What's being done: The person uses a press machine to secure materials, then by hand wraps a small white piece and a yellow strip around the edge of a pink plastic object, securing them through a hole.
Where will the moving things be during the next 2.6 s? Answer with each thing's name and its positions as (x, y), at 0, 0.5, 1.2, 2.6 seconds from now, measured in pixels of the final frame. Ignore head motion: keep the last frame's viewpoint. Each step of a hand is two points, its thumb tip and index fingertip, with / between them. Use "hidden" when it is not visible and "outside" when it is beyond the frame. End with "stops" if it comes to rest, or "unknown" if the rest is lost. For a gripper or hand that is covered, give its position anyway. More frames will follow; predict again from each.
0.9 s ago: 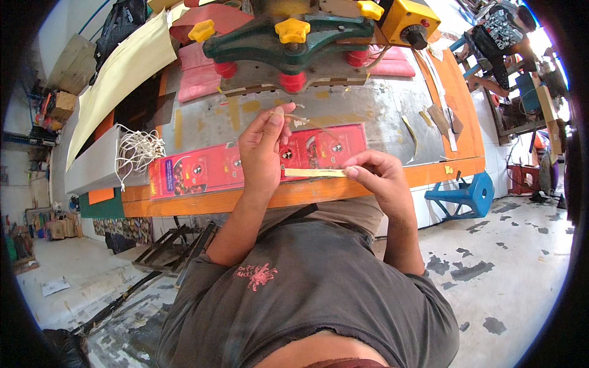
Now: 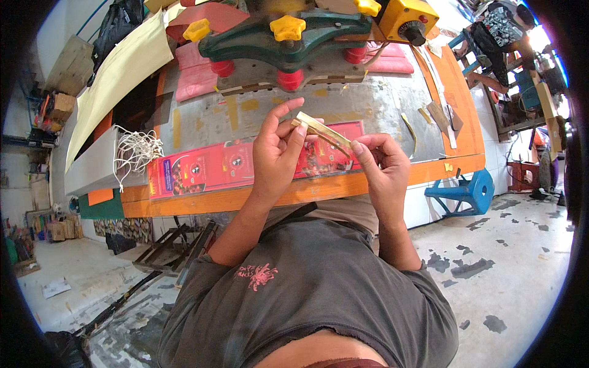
yellow tape strip: (325, 131) (320, 130) (321, 133) (327, 144)
left hand: (304, 125)/(302, 101) (302, 128)/(301, 101) (298, 121)/(291, 99) (289, 141)/(292, 134)

